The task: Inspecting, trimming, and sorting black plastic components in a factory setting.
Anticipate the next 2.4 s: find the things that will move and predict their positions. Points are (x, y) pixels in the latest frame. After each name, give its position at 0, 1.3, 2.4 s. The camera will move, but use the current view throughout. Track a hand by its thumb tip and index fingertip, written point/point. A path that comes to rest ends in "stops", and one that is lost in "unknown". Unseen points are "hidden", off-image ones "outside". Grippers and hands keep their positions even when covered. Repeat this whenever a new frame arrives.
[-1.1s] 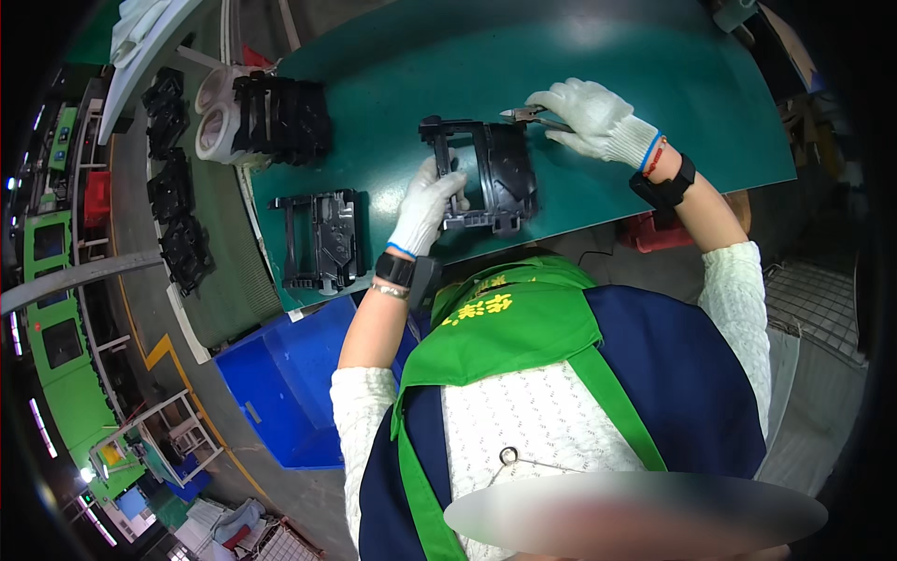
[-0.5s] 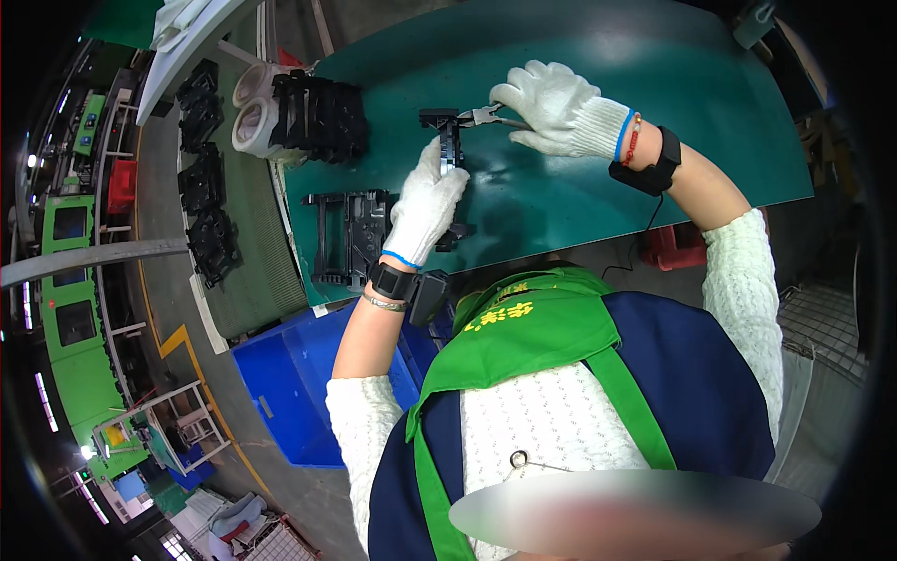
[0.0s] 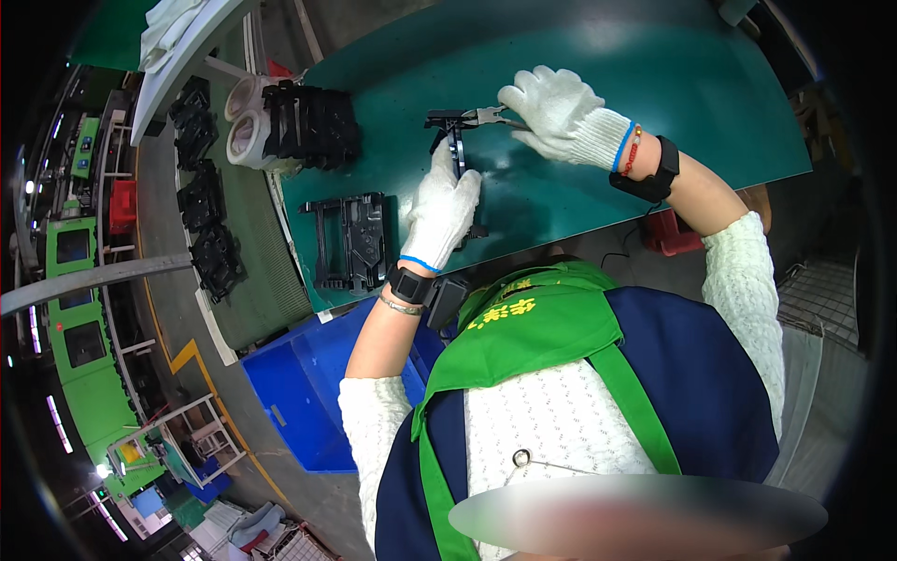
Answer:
black plastic frame component: (457, 165) (428, 133) (462, 114)
small metal cutting pliers: (495, 116) (522, 148) hidden
left hand: (472, 173)/(446, 140) (379, 168)/(393, 148) (345, 247)/(327, 217)
right hand: (517, 127)/(514, 98) (519, 166)/(525, 151) (504, 165)/(479, 133)

